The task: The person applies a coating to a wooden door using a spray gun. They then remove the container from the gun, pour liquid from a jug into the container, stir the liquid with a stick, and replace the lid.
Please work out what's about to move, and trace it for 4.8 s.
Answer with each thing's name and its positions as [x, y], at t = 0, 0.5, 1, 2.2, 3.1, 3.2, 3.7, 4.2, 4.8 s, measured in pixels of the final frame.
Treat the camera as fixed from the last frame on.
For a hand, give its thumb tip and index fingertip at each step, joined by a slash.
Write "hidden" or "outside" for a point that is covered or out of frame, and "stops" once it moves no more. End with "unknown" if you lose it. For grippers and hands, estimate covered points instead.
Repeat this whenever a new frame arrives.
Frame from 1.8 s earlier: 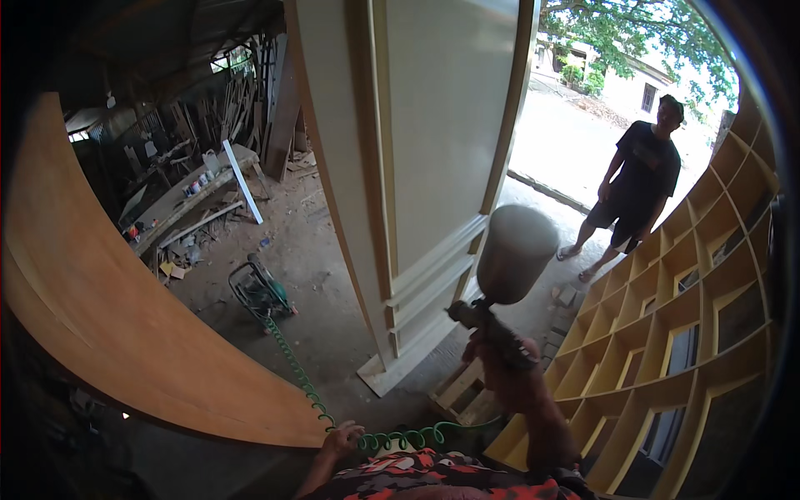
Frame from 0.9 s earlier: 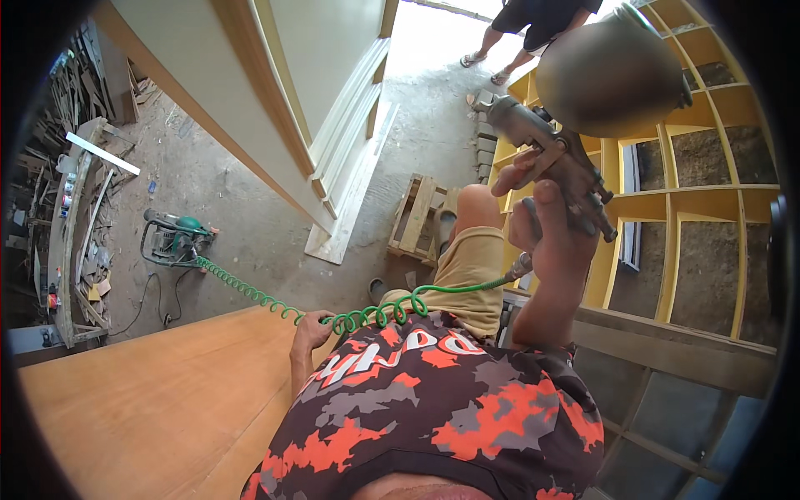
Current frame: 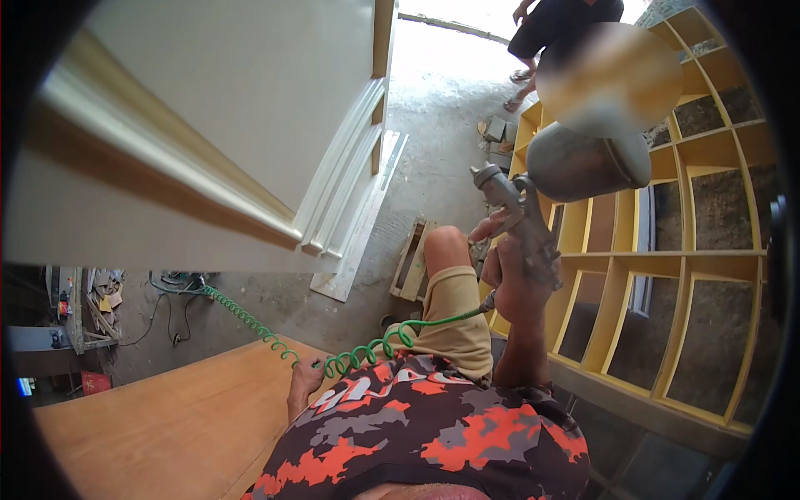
metal spray gun with paint cup: [540, 185] [511, 112] [503, 52] outside hidden hidden hidden hidden hidden
green coiled air hose: [332, 366] [337, 356] [336, 360] [391, 317] [385, 312] [386, 319] [375, 313] [371, 309] [367, 329]
left hand: [326, 360]/[324, 366] [332, 348]/[324, 358] [327, 364]/[323, 367] [370, 328]/[371, 328] [361, 329]/[356, 330] [359, 333]/[353, 334] [358, 335]/[352, 337] [358, 332]/[351, 334] [359, 342]/[351, 344]
right hand: [504, 237]/[493, 217] [486, 142]/[481, 136] [483, 69]/[479, 59] outside unknown

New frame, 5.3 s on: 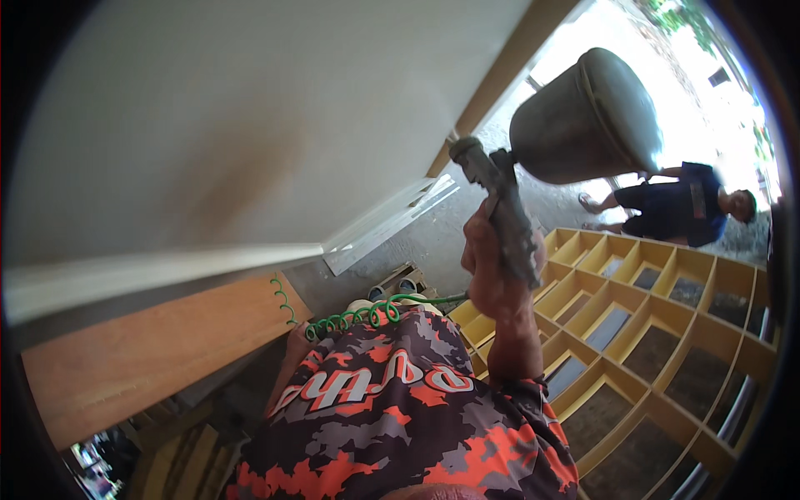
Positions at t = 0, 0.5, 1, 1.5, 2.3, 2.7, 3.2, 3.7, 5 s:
metal spray gun with paint cup: [525, 156] [366, 242] [275, 308] [194, 372] [402, 214] [541, 159] [636, 125] [676, 106] [474, 212]
green coiled air hose: [322, 327] [320, 331] [310, 327] [318, 324] [321, 322] [322, 325] [329, 325] [336, 318] [329, 334]
right hand: [476, 217]/[474, 221] [339, 324]/[344, 311] [298, 385]/[288, 373] [243, 384]/[214, 360] [365, 314]/[365, 300] [486, 233]/[488, 236] [605, 160]/[595, 172] [659, 120]/[649, 146] [408, 317]/[415, 312]

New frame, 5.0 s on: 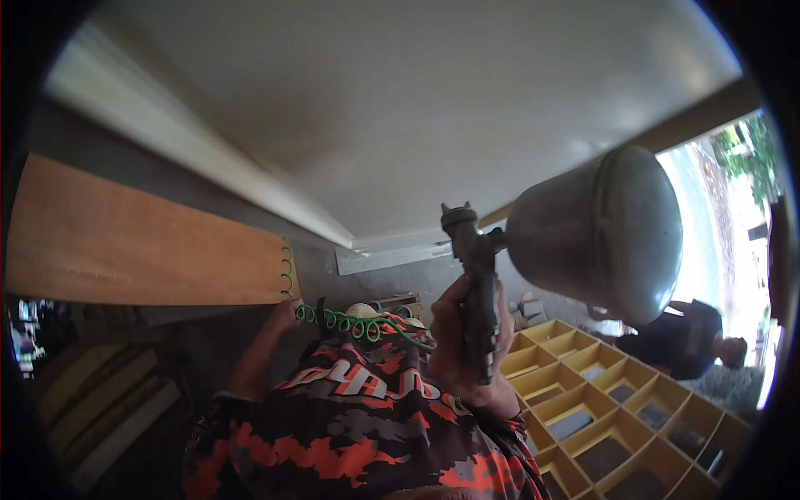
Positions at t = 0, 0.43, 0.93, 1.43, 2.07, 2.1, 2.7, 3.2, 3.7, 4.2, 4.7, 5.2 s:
metal spray gun with paint cup: [519, 244] [366, 287] [172, 300] [238, 250] [475, 174] [485, 175] [600, 192] [658, 200] [679, 194] [674, 195] [625, 186] [498, 186]
green coiled air hose: [318, 316] [312, 316] [306, 316] [299, 305] [290, 292] [290, 291] [285, 287] [298, 286] [302, 288] [307, 291] [294, 300] [288, 302]
left hand: [301, 315]/[300, 310] [297, 316]/[297, 310] [294, 311]/[294, 305] [288, 295]/[287, 290] [276, 290]/[275, 285] [275, 290]/[273, 285] [271, 293]/[269, 284] [275, 293]/[271, 285] [275, 296]/[270, 289] [286, 299]/[276, 291] [278, 299]/[276, 294] [271, 303]/[270, 296]
right hand: [436, 303]/[443, 302] [317, 351]/[316, 338] [222, 336]/[204, 300] [265, 317]/[260, 262] [406, 230]/[418, 226] [419, 228]/[430, 227] [553, 220]/[549, 218] [626, 214]/[613, 229] [657, 196]/[642, 221] [650, 203]/[636, 228] [584, 211]/[576, 218] [429, 248]/[444, 240]

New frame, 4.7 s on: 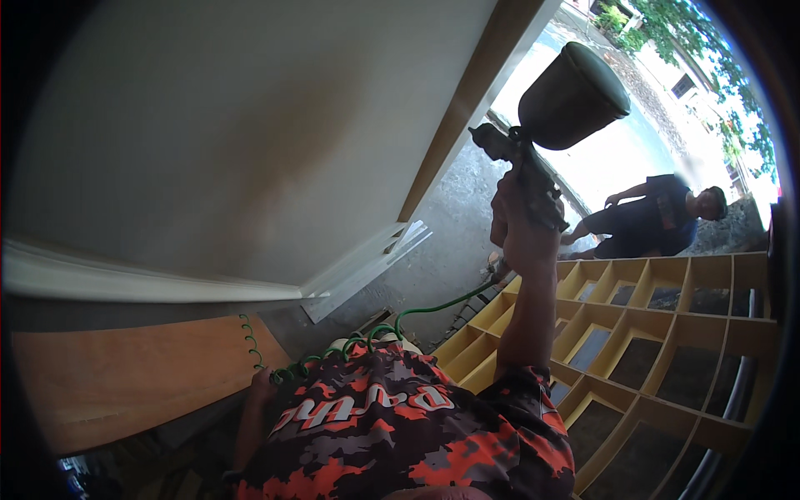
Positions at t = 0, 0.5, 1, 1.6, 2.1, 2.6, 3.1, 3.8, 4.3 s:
metal spray gun with paint cup: [531, 131] [403, 202] [269, 308] [168, 384] [238, 327] [404, 212] [505, 162] [566, 137] [587, 117]
green coiled air hose: [292, 372] [288, 376] [286, 377] [248, 341] [271, 356] [295, 370] [296, 371] [304, 361] [308, 359]
right hand: [501, 177]/[496, 187] [369, 290]/[377, 277] [283, 386]/[264, 374] [226, 417]/[196, 393] [279, 395]/[254, 358] [366, 291]/[377, 285] [476, 218]/[478, 229] [533, 164]/[535, 172] [563, 135]/[559, 156]

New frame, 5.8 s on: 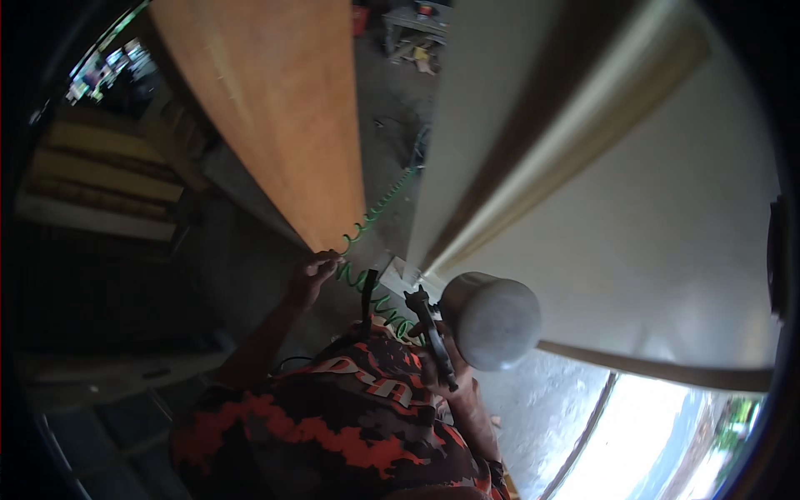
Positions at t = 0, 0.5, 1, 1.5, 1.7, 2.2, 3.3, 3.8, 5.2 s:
metal spray gun with paint cup: [456, 322] [343, 256] [350, 254] [328, 246] [328, 242] [328, 242] [338, 248] [343, 249] [480, 332]
green coiled air hose: [350, 272] [367, 203] [374, 200] [347, 261] [349, 258] [346, 258] [367, 217] [372, 210] [335, 268]
left hand: [332, 263]/[340, 259] [317, 269]/[324, 258] [322, 270]/[326, 260] [309, 265]/[312, 261] [311, 259]/[313, 256] [313, 258]/[314, 256] [319, 261]/[322, 260] [321, 261]/[328, 253] [326, 242]/[329, 234]
right hand: [420, 353]/[419, 345] [341, 300]/[336, 282] [344, 301]/[345, 283] [338, 301]/[335, 264] [336, 295]/[331, 263] [335, 292]/[332, 257] [343, 293]/[343, 275] [341, 292]/[344, 277] [415, 369]/[455, 328]

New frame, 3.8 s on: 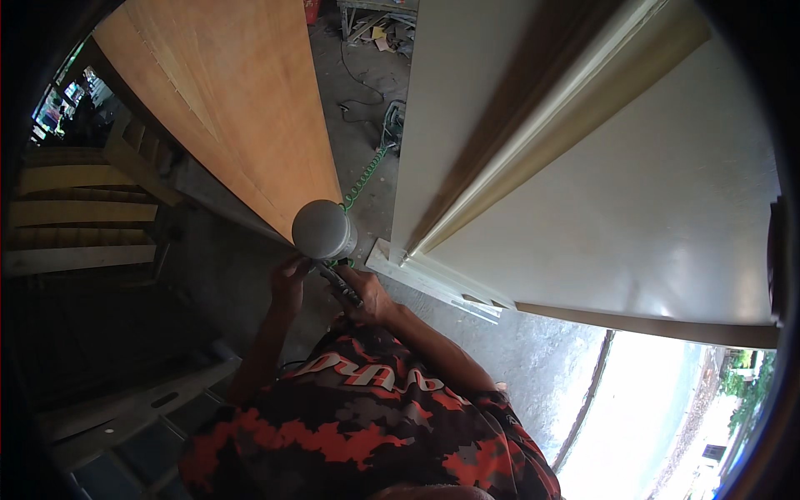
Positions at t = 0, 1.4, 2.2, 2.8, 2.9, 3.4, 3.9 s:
metal spray gun with paint cup: [328, 247] [488, 321] [653, 423] [672, 425] [674, 427] [676, 422] [659, 413]
green coiled air hose: [350, 200] [322, 265] [354, 286] [348, 286] stops
left hand: [307, 263]/[312, 253] [309, 241]/[310, 232] [342, 261]/[344, 256] [335, 265]/[335, 262] stops
right hand: [333, 293]/[333, 276] [428, 368]/[462, 323] [621, 421]/[622, 410] [651, 420]/[637, 421] [654, 419]/[639, 421] [656, 411]/[642, 413] [635, 407]/[625, 408]

